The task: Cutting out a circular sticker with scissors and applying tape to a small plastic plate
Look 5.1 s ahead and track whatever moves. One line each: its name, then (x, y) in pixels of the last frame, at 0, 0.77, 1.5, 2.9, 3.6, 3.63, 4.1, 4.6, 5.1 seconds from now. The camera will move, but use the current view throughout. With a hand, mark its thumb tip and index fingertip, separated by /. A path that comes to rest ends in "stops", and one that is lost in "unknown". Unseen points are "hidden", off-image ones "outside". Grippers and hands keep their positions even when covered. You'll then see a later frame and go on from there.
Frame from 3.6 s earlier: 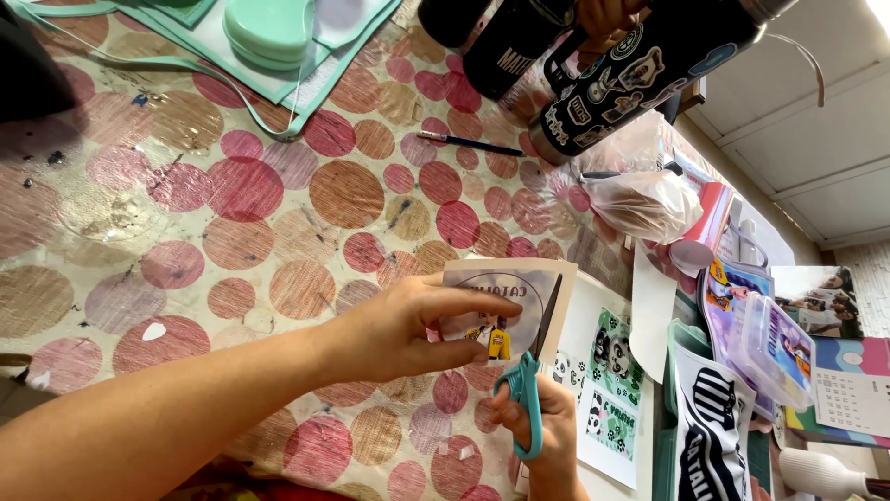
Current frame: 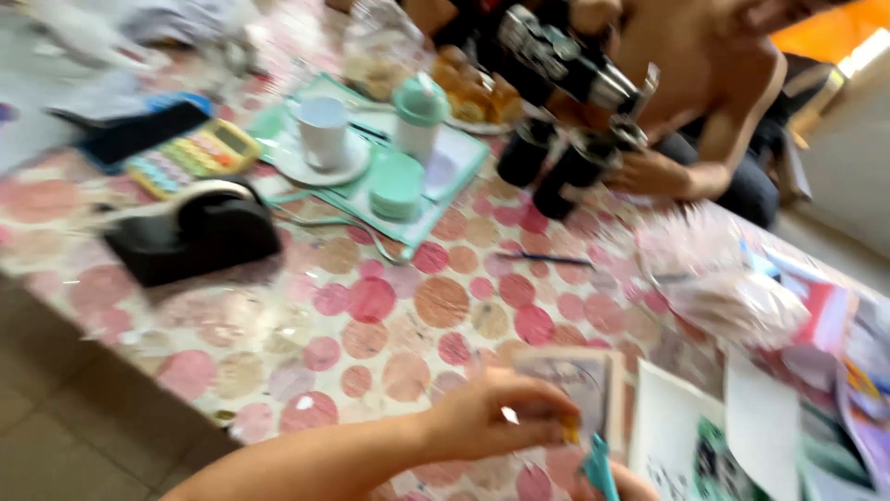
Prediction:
round printed sticker: (560, 394) (568, 398) (567, 394) (564, 395) (564, 401) (564, 401) (561, 405) (557, 408) (554, 411)
left hand: (563, 434)/(576, 414) (565, 430)/(578, 402) (563, 429)/(578, 399) (556, 429)/(574, 405) (551, 435)/(575, 411) (551, 434)/(575, 411) (547, 438)/(570, 417) (541, 438)/(569, 420) (536, 442)/(564, 427)
right hand: (579, 493)/(573, 485) (585, 492)/(575, 496) (584, 491)/(577, 493) (584, 497)/outside outside outside outside stops

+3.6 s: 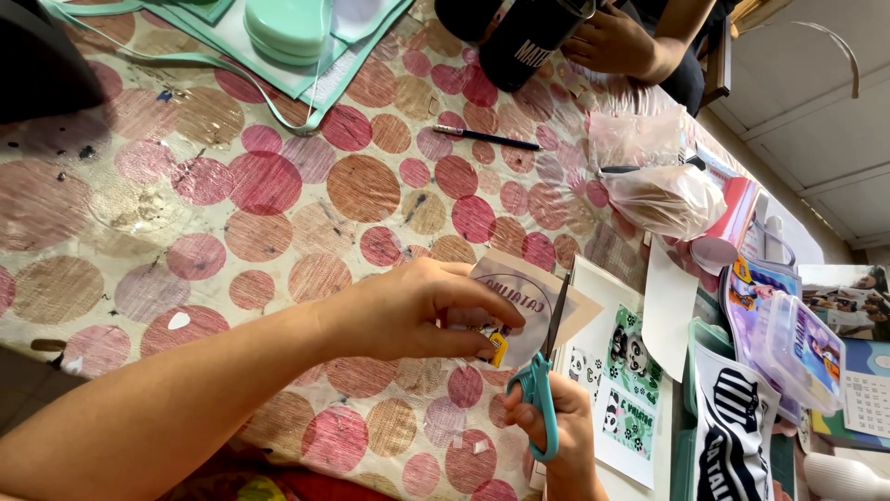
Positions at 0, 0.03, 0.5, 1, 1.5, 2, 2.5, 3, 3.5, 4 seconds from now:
teal-handled scissors: (540, 369) (540, 369) (538, 373) (536, 374) (533, 376) (530, 377) (527, 381) (523, 379) (542, 363) (541, 366)
round printed sticker: (506, 315) (506, 315) (503, 320) (498, 323) (494, 327) (487, 331) (483, 337) (478, 337) (504, 317) (501, 321)
left hand: (489, 353)/(518, 326) (488, 352)/(518, 326) (484, 357)/(512, 332) (477, 358)/(511, 335) (472, 362)/(504, 343) (465, 366)/(497, 349) (460, 374)/(492, 357) (455, 374)/(486, 357) (497, 358)/(529, 325) (490, 365)/(529, 328)
right hand: (516, 406)/(508, 403) (515, 406)/(508, 403) (516, 411)/(508, 408) (514, 412)/(509, 412) (514, 415)/(507, 414) (509, 419)/(506, 418) (506, 424)/(506, 422) (504, 424)/(505, 420) (522, 400)/(510, 397) (519, 404)/(510, 400)

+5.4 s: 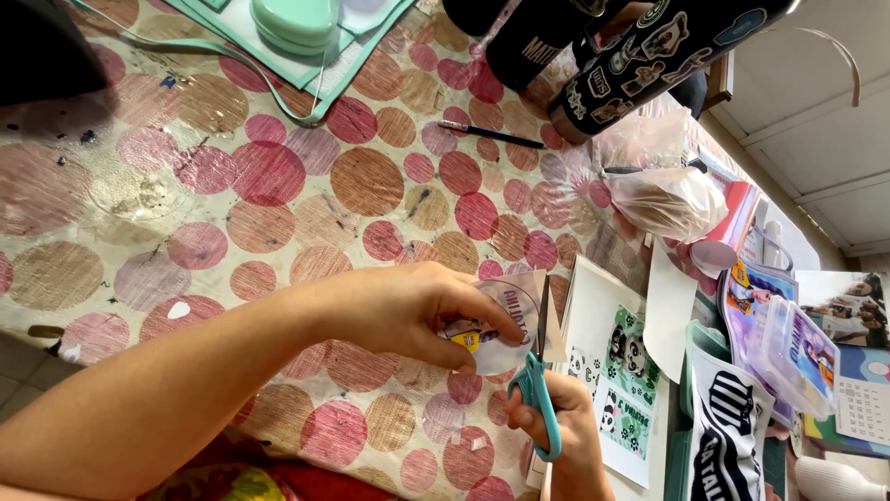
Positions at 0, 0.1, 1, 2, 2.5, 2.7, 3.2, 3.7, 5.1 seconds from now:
round printed sticker: (491, 327) (492, 327) (484, 334) (505, 308) (504, 312) (503, 312) (499, 312) (495, 314) (491, 323)
left hand: (471, 364)/(520, 342) (468, 363)/(519, 344) (459, 372)/(510, 354) (501, 348)/(531, 320) (496, 352)/(530, 325) (494, 353)/(529, 326) (484, 353)/(520, 332) (480, 353)/(519, 331) (469, 361)/(510, 342)

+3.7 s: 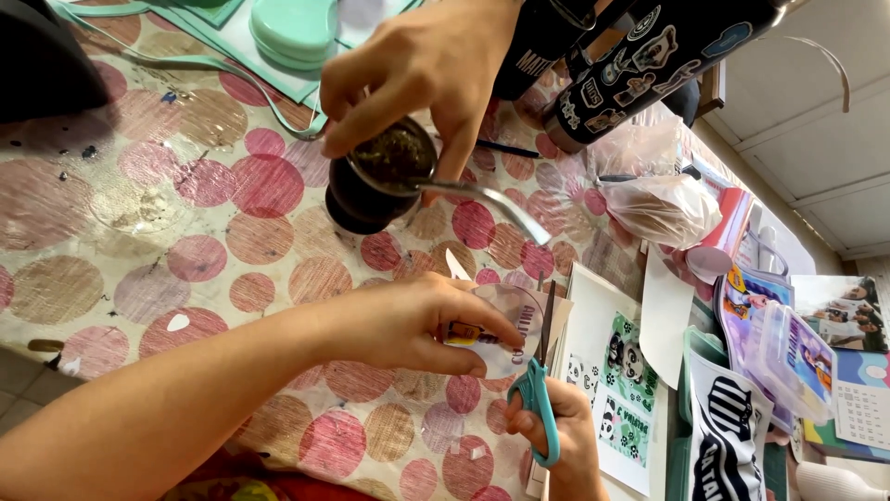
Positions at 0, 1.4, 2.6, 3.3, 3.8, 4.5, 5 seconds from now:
left hand: (481, 370)/(519, 347) (470, 378)/(510, 359) (504, 364)/(522, 342) (498, 367)/(530, 337) (494, 371)/(528, 344) (487, 370)/(522, 347) (479, 378)/(517, 354)

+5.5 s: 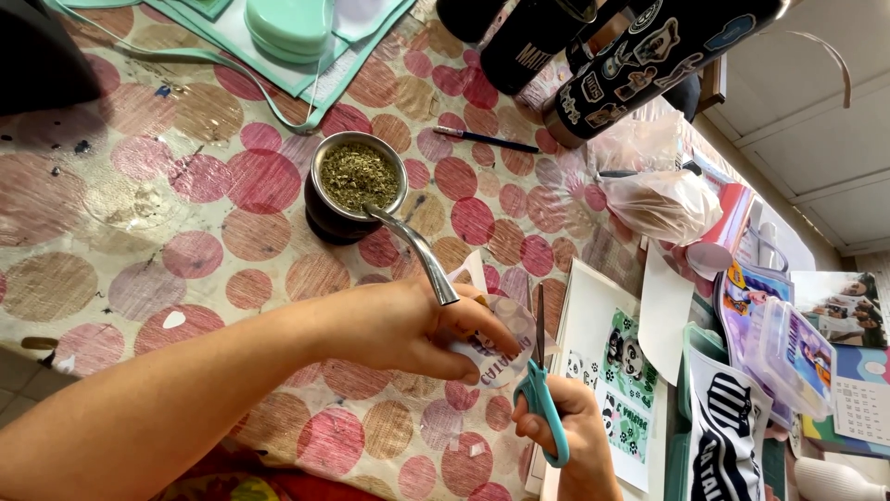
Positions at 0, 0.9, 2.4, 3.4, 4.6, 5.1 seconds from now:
teal-handled scissors: (537, 376) (546, 372) (546, 384) (546, 389) (602, 371) (652, 453)
round printed sticker: (489, 340) (500, 327) (495, 340) (490, 345) (492, 346) (505, 322)
left hand: (471, 377)/(511, 355) (498, 364)/(524, 333) (484, 376)/(519, 354) (479, 387)/(514, 363) (475, 383)/(515, 365) (484, 346)/(538, 351)
right hand: (519, 419)/(516, 417) (526, 411)/(516, 408) (525, 423)/(522, 422) (528, 430)/(530, 432) (550, 385)/(549, 388) (541, 358)/(562, 352)

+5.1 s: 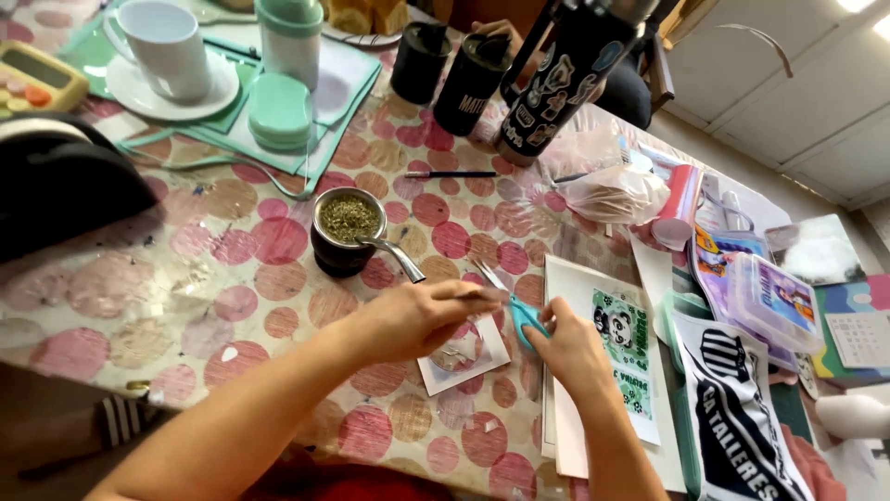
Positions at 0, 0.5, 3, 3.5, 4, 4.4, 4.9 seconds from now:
teal-handled scissors: (516, 306) (515, 329) stops
round printed sticker: (470, 295) (349, 384) hidden hidden hidden (422, 386) (422, 387)
white paper offcut with round hole: (463, 355) (460, 340) (518, 262) stops
black mate cup with metal straw: (346, 230) (346, 230) (432, 400) (440, 402) (429, 384) (374, 255) (364, 252)
left hand: (459, 316)/(498, 310) (355, 422)/(384, 386) (422, 472)/(422, 351) (432, 467)/(432, 359) (427, 465)/(422, 329) (384, 310)/(367, 224) (371, 303)/(352, 216)
right hand: (526, 335)/(544, 327) (484, 310)/(491, 301) unknown

